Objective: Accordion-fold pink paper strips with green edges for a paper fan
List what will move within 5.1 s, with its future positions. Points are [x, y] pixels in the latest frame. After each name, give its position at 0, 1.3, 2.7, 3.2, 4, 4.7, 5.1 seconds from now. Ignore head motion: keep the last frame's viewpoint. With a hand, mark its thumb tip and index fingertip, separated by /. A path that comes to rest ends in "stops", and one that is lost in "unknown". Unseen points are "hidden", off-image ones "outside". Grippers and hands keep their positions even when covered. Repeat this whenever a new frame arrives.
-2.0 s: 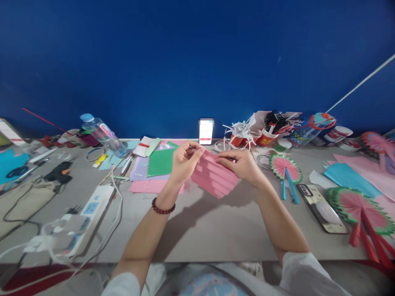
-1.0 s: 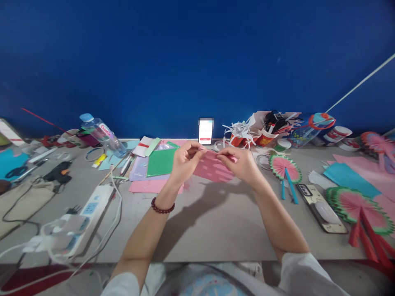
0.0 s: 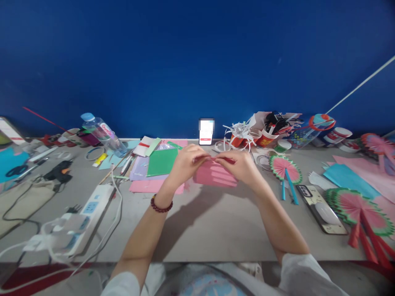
pleated pink paper with green edge: [215, 173] [212, 162] [228, 151] [229, 144] [212, 180] [204, 181] [203, 180]
left hand: [212, 158]/[214, 156] [210, 162]/[209, 163] [214, 158]/[218, 156] [213, 159]/[217, 159] [208, 154]/[210, 153] [216, 163]/[222, 163] [217, 163]/[223, 164]
right hand: [217, 159]/[213, 161] [219, 160]/[214, 163] [222, 158]/[218, 160] [223, 156]/[219, 158] [220, 163]/[211, 164] [222, 163]/[222, 161] [224, 161]/[223, 163]

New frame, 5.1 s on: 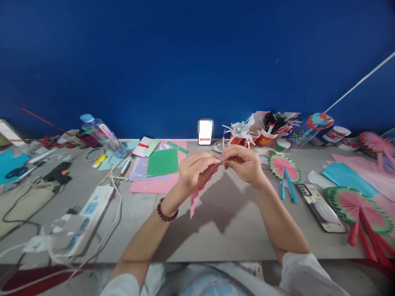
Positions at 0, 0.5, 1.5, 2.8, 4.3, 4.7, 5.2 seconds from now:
pleated pink paper with green edge: [202, 180] [215, 158] [211, 154] [214, 163] [207, 168] [207, 169] [205, 171]
left hand: [215, 163]/[221, 163] [219, 164]/[221, 159] [210, 160]/[215, 160] [216, 162]/[218, 159] [205, 153]/[206, 153] stops
right hand: [222, 161]/[221, 162] [223, 158]/[219, 159] [219, 160]/[215, 161] [220, 159]/[216, 162] [214, 159]/[212, 159] [215, 157]/[213, 159] [213, 160]/[211, 160]

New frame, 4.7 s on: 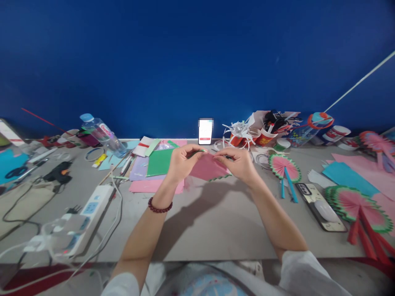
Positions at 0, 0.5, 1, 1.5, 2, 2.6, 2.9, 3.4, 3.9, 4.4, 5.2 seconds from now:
pleated pink paper with green edge: [207, 168] [205, 170] [205, 171] [206, 164] [206, 161] [209, 153] [210, 151] [210, 157] [209, 158] [211, 156] [223, 145]
left hand: [207, 152]/[206, 153] [206, 152]/[203, 152] [204, 152]/[202, 152] [205, 155]/[204, 159] [203, 155]/[201, 159] [204, 154]/[206, 155] [205, 155]/[207, 156] [208, 156]/[211, 158] [207, 155]/[209, 157] [210, 155]/[212, 157] [210, 155]/[212, 155]

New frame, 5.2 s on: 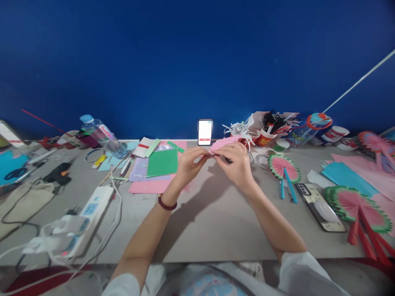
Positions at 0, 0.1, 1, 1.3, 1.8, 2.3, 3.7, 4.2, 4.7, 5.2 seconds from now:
pleated pink paper with green edge: [223, 146] [223, 148] [228, 142] [215, 155] [205, 167] [205, 167] [212, 161] [211, 165] [209, 167] [211, 169]

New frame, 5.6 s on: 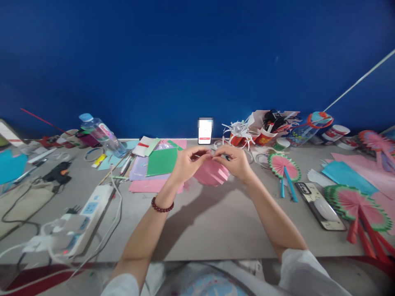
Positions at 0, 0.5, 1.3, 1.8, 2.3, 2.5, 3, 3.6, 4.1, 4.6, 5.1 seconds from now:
left hand: [212, 156]/[212, 153] [203, 150]/[203, 151] [202, 149]/[201, 151] [208, 157]/[205, 151] [205, 155]/[203, 153] [204, 155]/[203, 154] [203, 157]/[203, 160] [202, 156]/[202, 159] [203, 156]/[204, 162] [202, 159]/[204, 163] [206, 157]/[207, 159]

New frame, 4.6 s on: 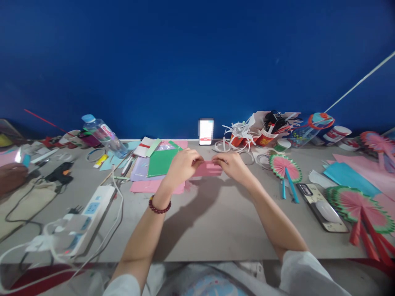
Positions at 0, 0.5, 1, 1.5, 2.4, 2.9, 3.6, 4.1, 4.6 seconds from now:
pleated pink paper with green edge: [207, 169] [209, 167] [211, 161] [213, 162] [220, 149] [212, 159] [216, 157] [209, 179] [209, 183]
left hand: [204, 160]/[205, 164] [207, 158]/[208, 160] [212, 158]/[214, 159] [211, 159]/[214, 161] [211, 156]/[213, 158] [216, 159]/[215, 159] [213, 157]/[217, 154] [214, 158]/[218, 156] [216, 162]/[221, 162]
right hand: [216, 161]/[210, 164] [216, 157]/[215, 155] [217, 158]/[214, 156] [218, 157]/[214, 158] [219, 158]/[213, 157] [216, 160]/[212, 160] [221, 160]/[217, 159] [220, 158]/[217, 155] [222, 162]/[220, 159]

